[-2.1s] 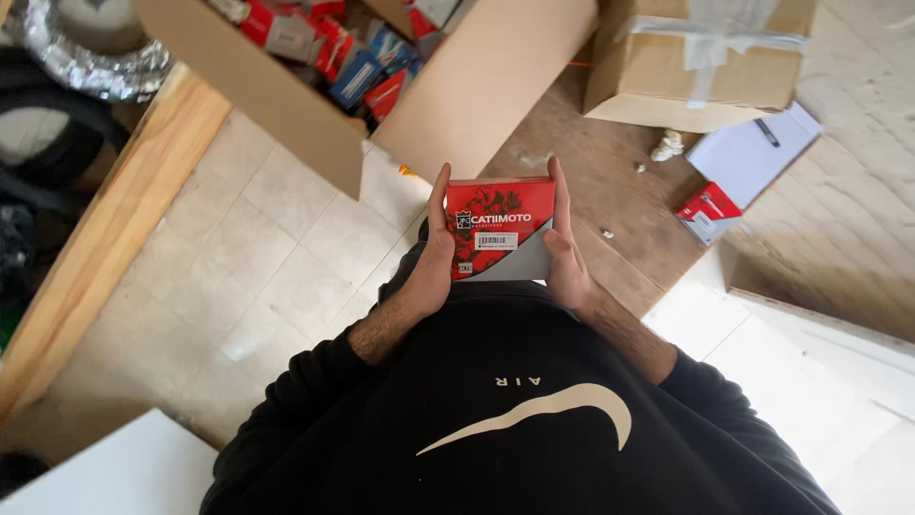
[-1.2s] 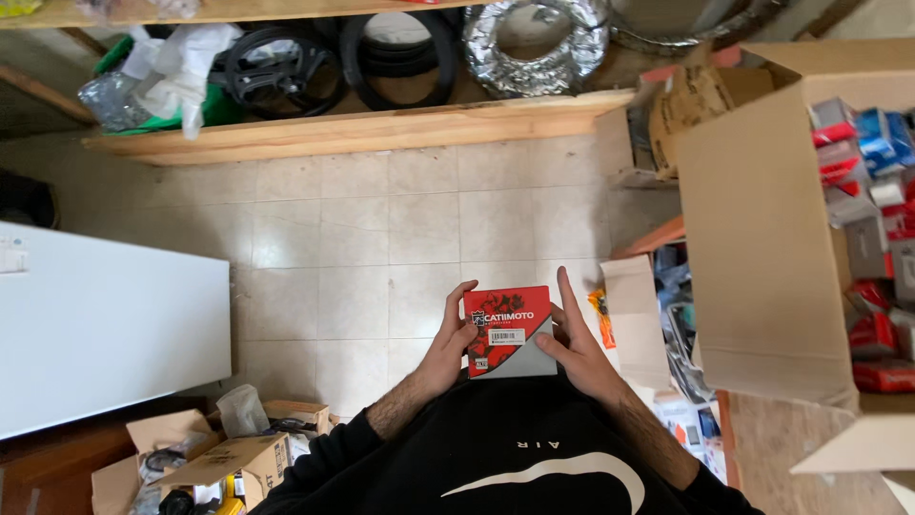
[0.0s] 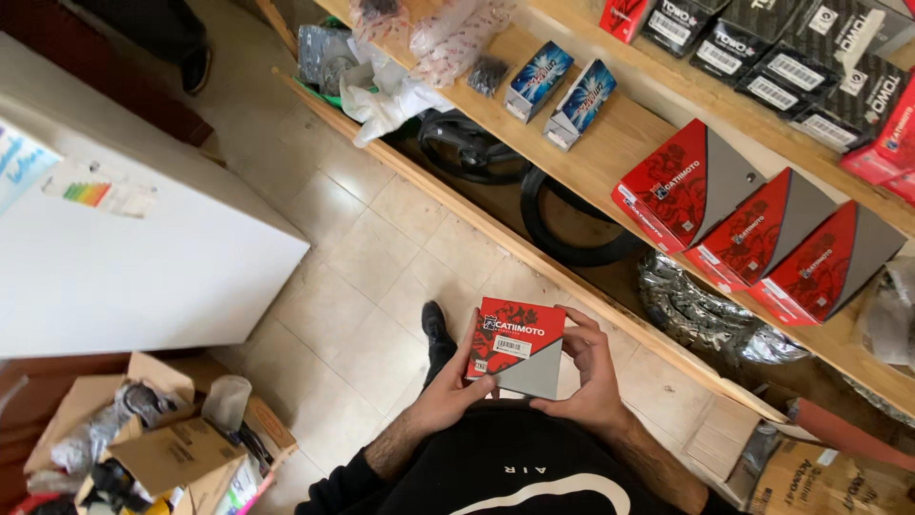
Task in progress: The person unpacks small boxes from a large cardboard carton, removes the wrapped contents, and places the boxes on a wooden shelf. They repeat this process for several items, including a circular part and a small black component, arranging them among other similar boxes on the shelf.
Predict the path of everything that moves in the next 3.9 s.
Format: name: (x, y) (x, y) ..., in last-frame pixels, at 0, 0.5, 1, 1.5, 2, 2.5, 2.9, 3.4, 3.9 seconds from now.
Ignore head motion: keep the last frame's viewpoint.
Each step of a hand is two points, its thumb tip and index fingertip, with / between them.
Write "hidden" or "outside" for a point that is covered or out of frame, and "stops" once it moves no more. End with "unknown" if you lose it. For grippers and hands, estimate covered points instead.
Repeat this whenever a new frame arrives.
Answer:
red and grey Catimoto box with barcode sticker: (518, 348) (413, 161) outside outside outside outside outside hidden hidden
left hand: (495, 377)/(478, 308) (385, 178)/(383, 128) (361, 33)/outside outside outside outside outside (424, 209)/(422, 202) (462, 344)/(466, 336)
right hand: (520, 408)/(562, 327) (399, 197)/(441, 164) outside outside outside outside (381, 18)/(384, 32) (339, 354)/(332, 366) (343, 427)/(332, 415)

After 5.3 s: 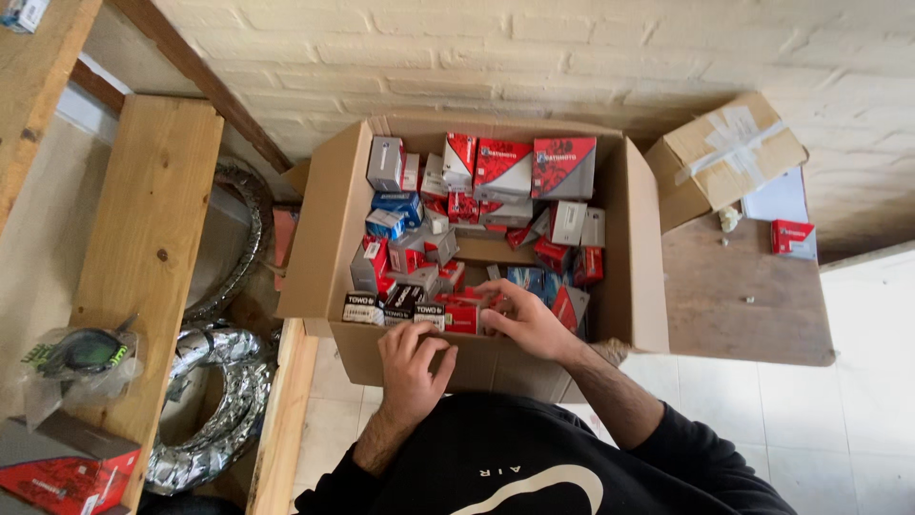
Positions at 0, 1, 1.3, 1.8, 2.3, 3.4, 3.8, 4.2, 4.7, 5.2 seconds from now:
red and grey Catimoto box with flap lid: (502, 169) (502, 169) (503, 172) (484, 226) (506, 331) outside outside (857, 395) (860, 327) (881, 302)
round black stator coil with wires: hidden hidden hidden hidden hidden hidden hidden hidden (838, 331) (863, 306)
clear plastic bag: hidden hidden hidden hidden hidden hidden hidden hidden (838, 331) (867, 310)
left hand: (453, 347)/(444, 352) (451, 248)/(453, 244) (451, 253)/(451, 251) (446, 252)/(432, 211) (475, 368)/(506, 284) outside (797, 378)/(789, 357) (782, 345)/(766, 331) (831, 328)/(816, 275) (838, 292)/(794, 259)
right hand: (484, 313)/(475, 293) (519, 194)/(524, 219) (521, 185)/(519, 211) (509, 260)/(515, 262) (513, 364)/(553, 333) outside outside/(903, 478) (893, 432)/(883, 388) (866, 342)/(846, 359) (906, 305)/outside

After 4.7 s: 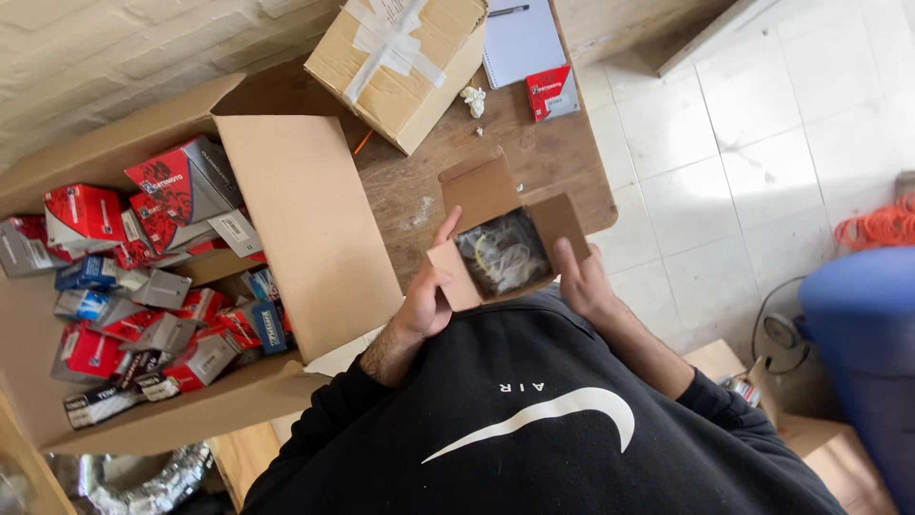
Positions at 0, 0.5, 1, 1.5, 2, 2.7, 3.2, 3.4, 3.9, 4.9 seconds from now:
red and grey Catimoto box with flap lid: (502, 257) (530, 212) (504, 218) (479, 202) (468, 212) (439, 180) stops
round black stator coil with wires: (503, 256) (531, 212) (507, 215) (474, 204) (493, 196) (458, 222) (436, 238) (436, 238) (438, 237) (500, 192)
clear plastic bag: (503, 256) (535, 215) (510, 218) (475, 207) (491, 188) (454, 215) (444, 238) (441, 239) (450, 234) (444, 254)
left hand: (460, 280)/(457, 208) (493, 212)/(453, 182) (483, 232)/(464, 210) (463, 218)/(448, 197) (455, 213)/(429, 199) (428, 212)/(455, 199) (412, 245)/(417, 222) (419, 248)/(418, 225) (416, 248)/(407, 225) (434, 235)/(410, 233)
right hand: (549, 246)/(544, 265) (576, 190)/(590, 123) (525, 202)/(524, 174) (471, 230)/(467, 198) (507, 179)/(503, 170) (450, 266)/(433, 216) (480, 209)/(487, 193) (480, 213)/(495, 199) (468, 233)/(481, 230) (516, 187)/(523, 194)

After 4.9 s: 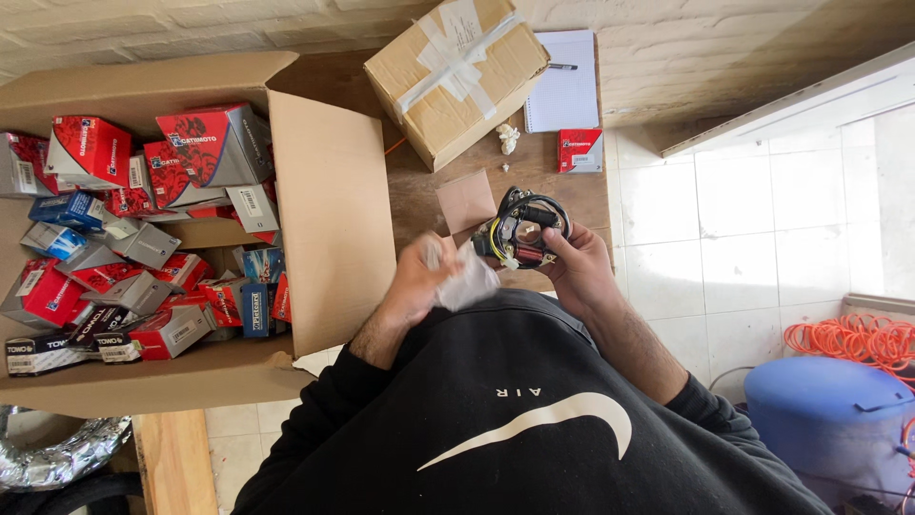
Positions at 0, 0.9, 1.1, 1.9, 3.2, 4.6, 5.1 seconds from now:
round black stator coil with wires: (529, 232) (521, 226) (512, 241) (511, 237) (510, 253) (520, 247) (519, 257)
clear plastic bag: (462, 278) (463, 245) (456, 240) (461, 244) (481, 203) (443, 262) (459, 275)
left hand: (457, 257)/(434, 250) (500, 241)/(490, 223) (484, 240)/(484, 231) (487, 237)/(476, 210) (498, 204)/(494, 195) (479, 241)/(480, 233) (480, 289)/(511, 247)
right hand: (546, 231)/(550, 239) (535, 232)/(551, 236) (518, 241)/(522, 209) (519, 232)/(516, 211) (530, 213)/(491, 223) (540, 210)/(500, 209) (534, 222)/(499, 220)

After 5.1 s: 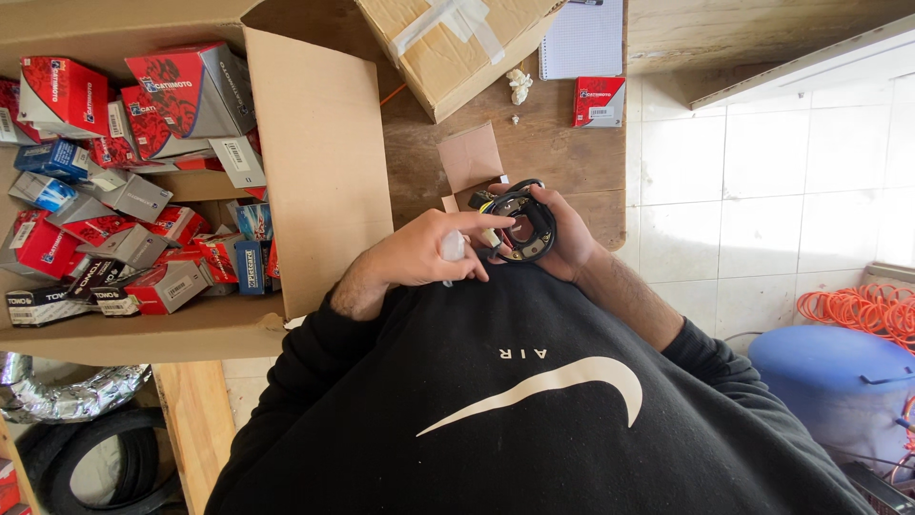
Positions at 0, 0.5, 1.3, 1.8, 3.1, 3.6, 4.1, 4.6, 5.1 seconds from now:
round black stator coil with wires: (519, 226) (518, 228) (521, 225) (515, 229) (511, 243) (511, 242) (521, 239) (519, 249) (507, 255)
left hand: (474, 262)/(509, 218) (502, 232)/(495, 218) (492, 260)/(482, 199) (483, 234)/(470, 211) (477, 235)/(465, 228) (465, 231)/(453, 222) (443, 235)/(440, 212) (455, 234)/(429, 219) (439, 214)/(436, 215)
right hand: (537, 189)/(500, 185) (533, 192)/(495, 189) (547, 187)/(505, 179) (540, 196)/(499, 185) (529, 215)/(512, 229) (530, 217)/(513, 212) (542, 216)/(522, 205) (551, 232)/(520, 231) (540, 254)/(509, 246)

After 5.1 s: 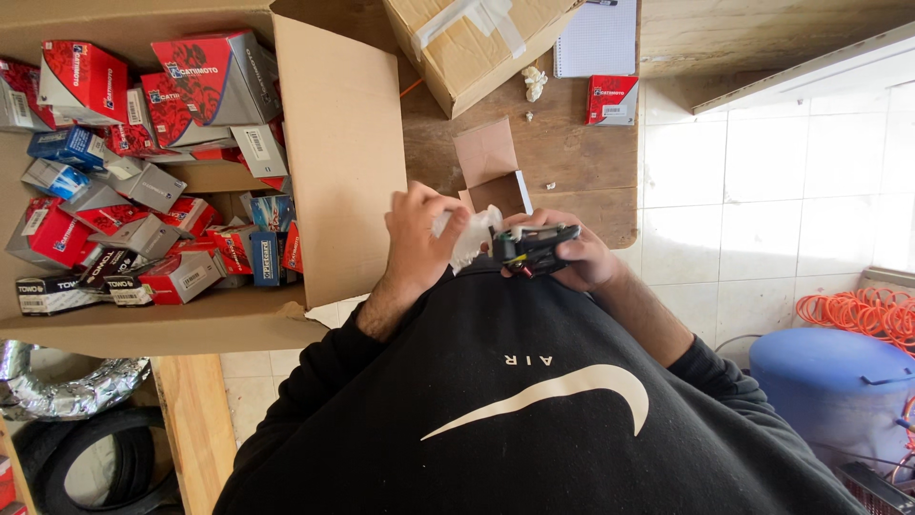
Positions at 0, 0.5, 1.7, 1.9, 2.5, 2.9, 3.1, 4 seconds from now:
round black stator coil with wires: (533, 248) (490, 262) (559, 248) (569, 265) (544, 277) (526, 302) (501, 314) (416, 421)
clear plastic bag: (470, 236) (444, 208) (492, 207) (514, 208) (486, 279) (448, 298) (439, 334) (368, 439)
left hand: (465, 207)/(460, 208) (425, 218)/(431, 192) (490, 221)/(494, 230) (519, 225)/(518, 231) (526, 306)/(524, 308) (489, 327)/(482, 338) (476, 364)/(475, 374) (395, 479)/(394, 483)
right hand: (567, 246)/(534, 239) (506, 283)/(472, 248) (580, 238)/(549, 218) (585, 267)/(548, 242) (552, 249)/(529, 241) (544, 266)/(525, 286) (520, 290)/(497, 299) (423, 395)/(421, 409)

